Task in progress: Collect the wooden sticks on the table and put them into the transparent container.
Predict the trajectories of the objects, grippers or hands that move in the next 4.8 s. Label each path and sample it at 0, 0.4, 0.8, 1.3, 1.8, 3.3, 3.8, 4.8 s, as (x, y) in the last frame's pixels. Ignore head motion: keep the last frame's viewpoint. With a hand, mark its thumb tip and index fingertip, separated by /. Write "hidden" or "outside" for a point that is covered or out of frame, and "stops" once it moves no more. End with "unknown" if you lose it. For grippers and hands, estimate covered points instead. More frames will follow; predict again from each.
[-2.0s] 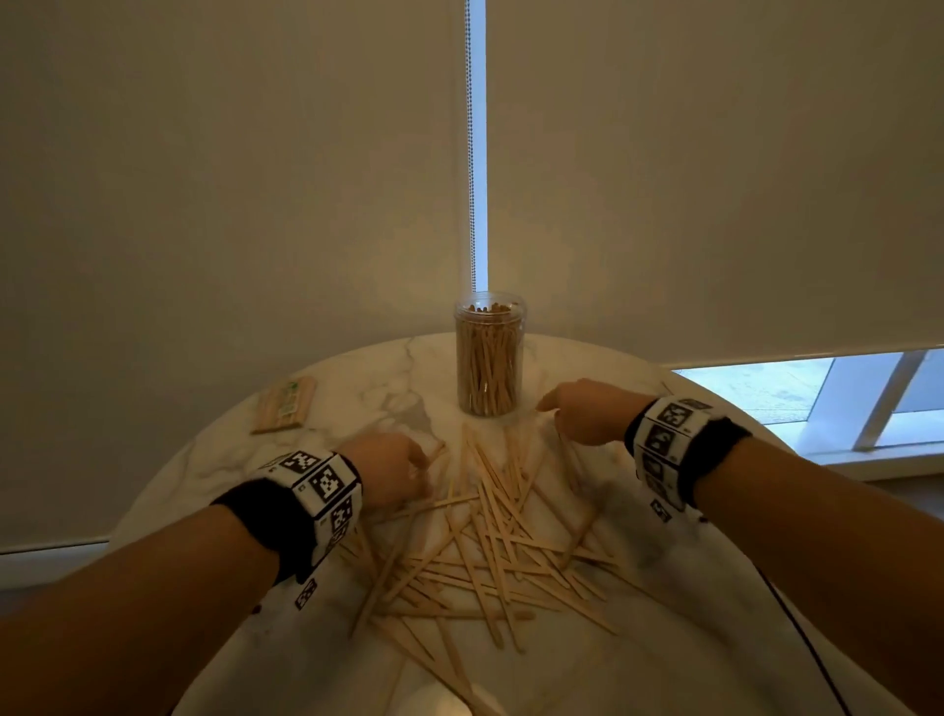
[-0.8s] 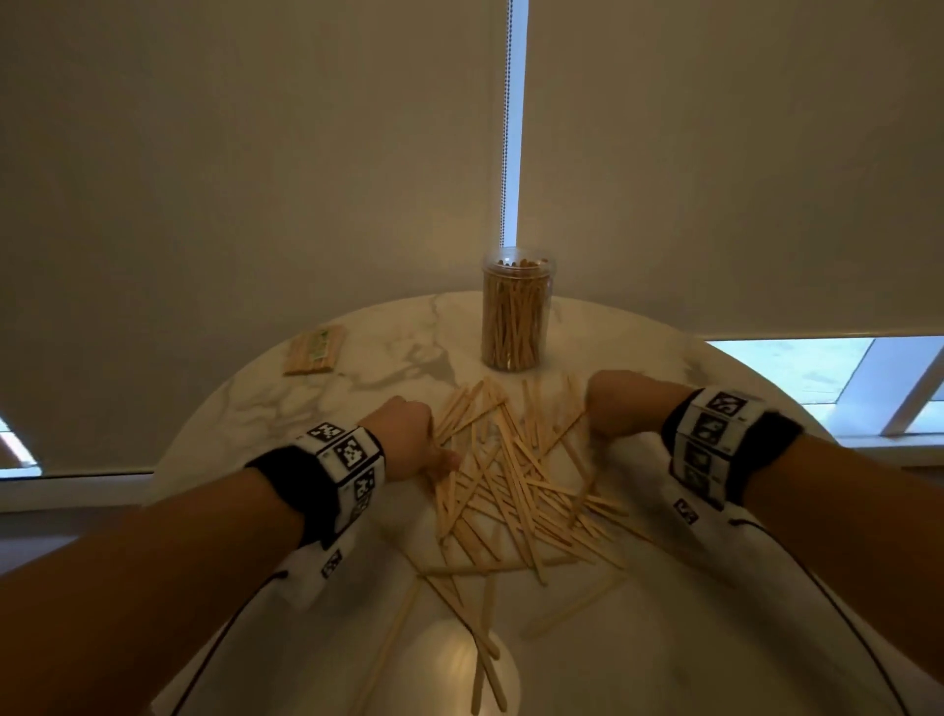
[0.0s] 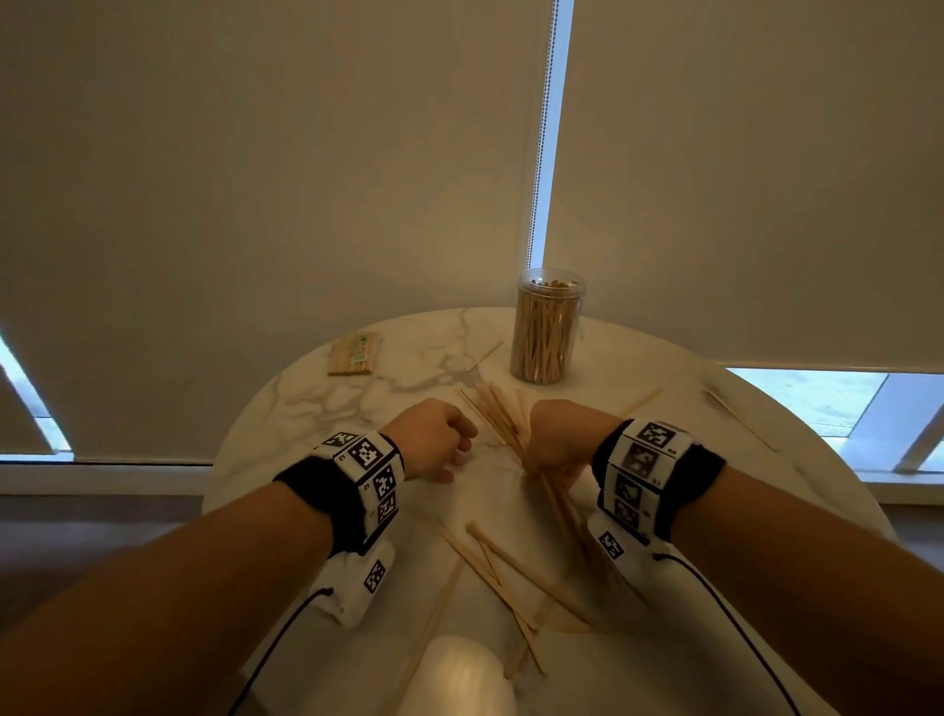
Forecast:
bundle of wooden sticks: (537, 465) (573, 440) (541, 383) (478, 343) (451, 306) (489, 322) (551, 306) (536, 230)
left hand: (446, 439)/(473, 438) (487, 404)/(483, 423) (558, 325)/(564, 346) (477, 292)/(493, 313) (440, 259)/(453, 281) (480, 278)/(492, 302) (552, 271)/(581, 290) (550, 241)/(555, 273)
right hand: (527, 463)/(544, 463) (555, 421)/(563, 424) (549, 372)/(530, 365) (500, 386)/(521, 332) (503, 422)/(499, 427) (513, 371)/(505, 388) (560, 268)/(568, 276) (576, 283)/(569, 289)

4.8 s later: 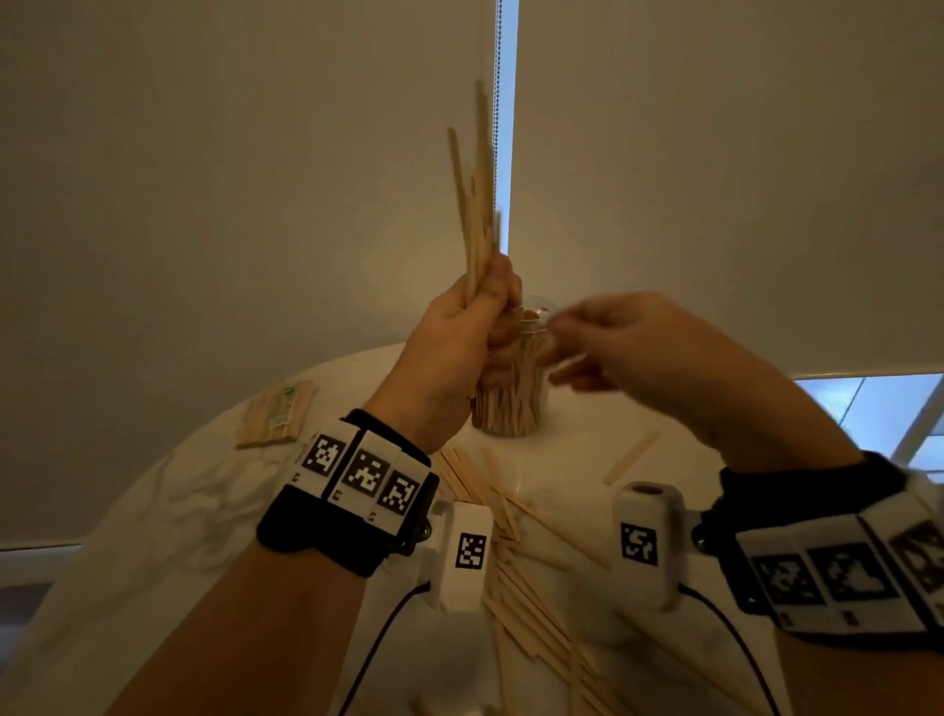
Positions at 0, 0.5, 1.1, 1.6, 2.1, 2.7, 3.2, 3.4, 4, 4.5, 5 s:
bundle of wooden sticks: (482, 251) (568, 357) (552, 364) (456, 321) (489, 301) (489, 363) (500, 367) (522, 383) (474, 348) (596, 284) (537, 298)
left hand: (506, 264)/(517, 308) (603, 369)/(578, 399) (594, 364)/(574, 393) (455, 265)/(468, 298) (521, 281)/(546, 320) (455, 271)/(488, 307) (483, 255)/(520, 313) (540, 326)/(534, 371) (474, 280)/(470, 324) (495, 315)/(463, 315) (547, 351)/(479, 306)
right hand: (547, 320)/(538, 327) (645, 240)/(641, 167) (573, 255)/(545, 284) (474, 414)/(473, 396) (498, 360)/(502, 383) (498, 407)/(514, 431) (516, 397)/(529, 400) (528, 400)/(517, 364) (486, 335)/(529, 381) (596, 258)/(611, 308) (533, 269)/(540, 278)

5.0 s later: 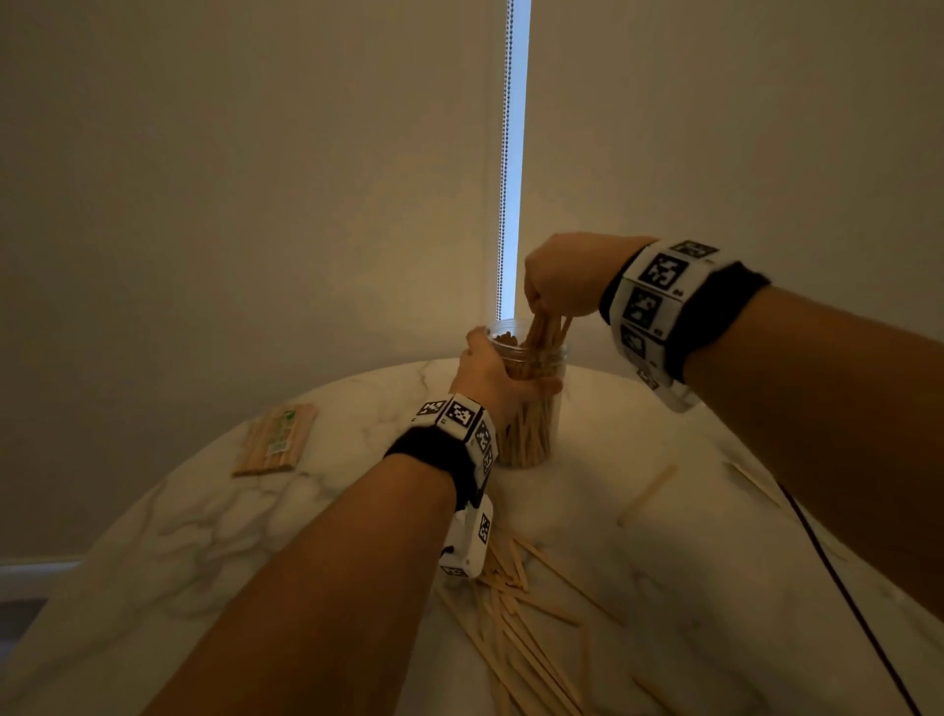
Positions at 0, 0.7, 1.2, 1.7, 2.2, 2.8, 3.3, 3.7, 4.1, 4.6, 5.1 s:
bundle of wooden sticks: (547, 325) (532, 336) (538, 337) (535, 359) hidden hidden hidden hidden hidden hidden hidden
bundle of wooden sticks: hidden hidden hidden hidden (530, 658) (530, 658) (489, 663) (489, 593) (489, 522) (435, 509) (324, 496)
left hand: (558, 381)/(486, 331) (560, 383)/(488, 329) (556, 384)/(486, 332) (554, 385)/(484, 332) (563, 387)/(487, 334) (493, 502)/(439, 487) (476, 558)/(463, 574) (395, 546)/(399, 563) (479, 467)/(454, 514) (418, 452)/(437, 447) (341, 346)/(332, 417)
right hand: (543, 295)/(550, 304) (532, 305)/(516, 308) (538, 301)/(542, 304) (524, 336)/(520, 327) (549, 287)/(538, 303) (642, 524)/(653, 522) (456, 642)/(497, 627) unknown

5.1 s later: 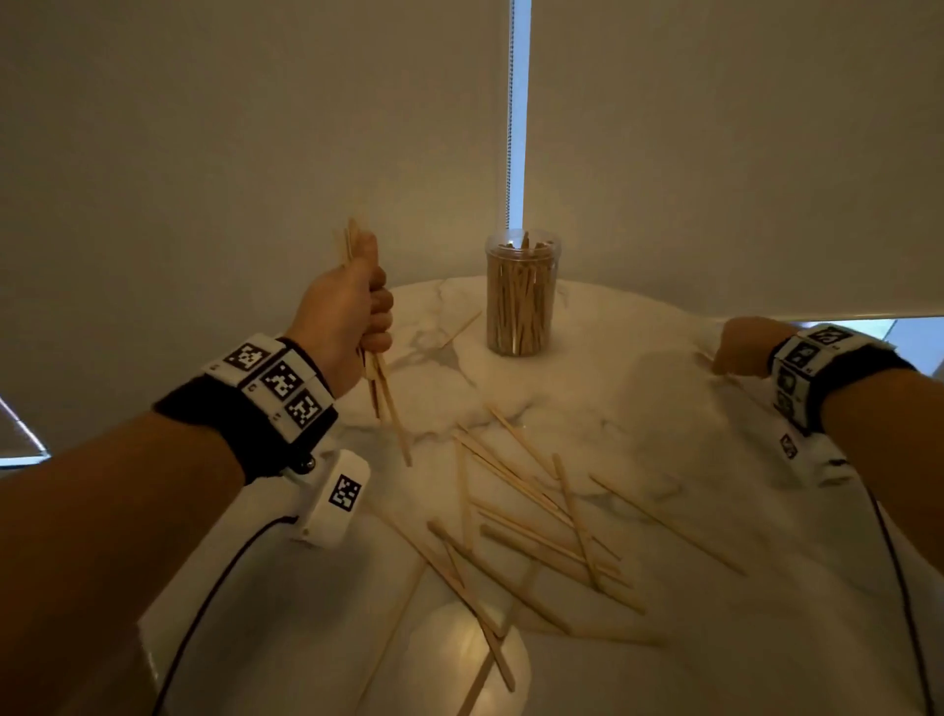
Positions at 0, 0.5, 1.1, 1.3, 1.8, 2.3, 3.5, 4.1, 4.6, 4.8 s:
bundle of wooden sticks: (369, 340) (386, 424) (486, 512) (503, 506) (513, 473) (476, 412) (449, 210) (566, 265) (474, 238) (467, 226)
left hand: (374, 232)/(371, 283) (447, 457)/(390, 468) (456, 520)/(407, 537) (506, 569)/(455, 548) (477, 529)/(444, 523) (457, 375)/(471, 388) (449, 182)/(472, 200) (599, 271)/(574, 290) (475, 173)/(478, 198) (454, 169)/(465, 186)
right hand: (711, 368)/(735, 374) (665, 452)/(669, 459) (523, 584)/(590, 561) (543, 550)/(587, 546) (575, 531)/(584, 517) (553, 429)/(554, 435) (468, 308)/(467, 318) (569, 155)/(542, 194) (498, 254)/(507, 237) (477, 297)/(480, 277)

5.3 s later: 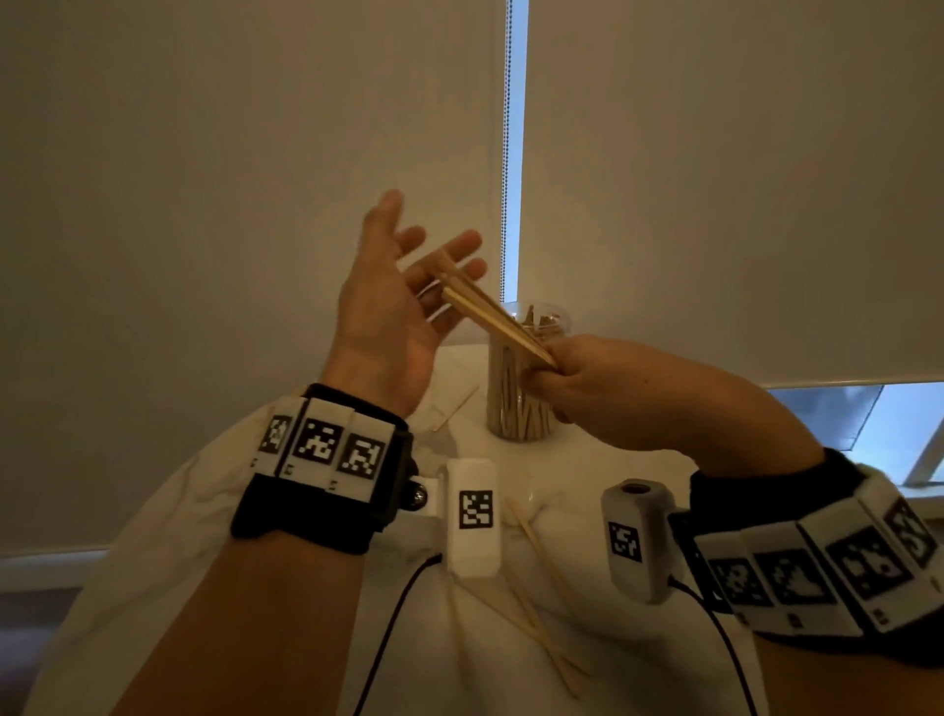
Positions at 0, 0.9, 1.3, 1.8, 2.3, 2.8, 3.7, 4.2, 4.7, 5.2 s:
bundle of wooden sticks: (516, 337) (488, 339) (536, 344) (543, 331) (539, 340) (553, 304) (538, 338) hidden hidden hidden
left hand: (409, 198)/(442, 232) (506, 278)/(483, 328) (539, 285)/(531, 353) (537, 283)/(543, 331) (484, 306)/(515, 337) (579, 331)/(485, 285) (567, 349)/(495, 306) (566, 349)/(493, 305) (563, 349)/(492, 304) (562, 355)/(499, 311)
right hand: (518, 370)/(536, 402) (498, 318)/(532, 357) (566, 284)/(573, 357) (575, 254)/(591, 322) (598, 288)/(606, 350) (544, 256)/(573, 262) (522, 295)/(530, 295) (528, 301)/(533, 307) (536, 305)/(522, 314) (505, 302)/(503, 311)

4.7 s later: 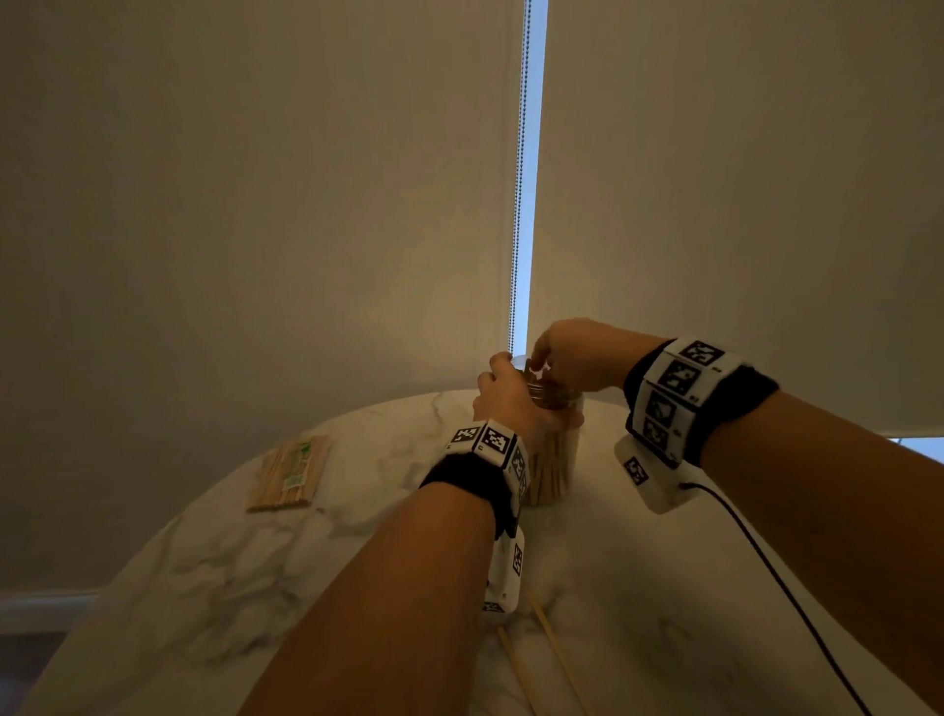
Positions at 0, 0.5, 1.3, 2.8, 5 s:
small bunch of wooden sticks: (541, 669) (541, 669) (541, 669) (590, 681) (596, 407)
left hand: (581, 412)/(505, 358) (580, 418)/(511, 365) (446, 543)/(394, 539) (466, 587)/(458, 565) unknown
right hand: (552, 363)/(537, 371) (519, 359)/(517, 368) (504, 636)/(595, 635) outside/(622, 702) (609, 426)/(593, 438)

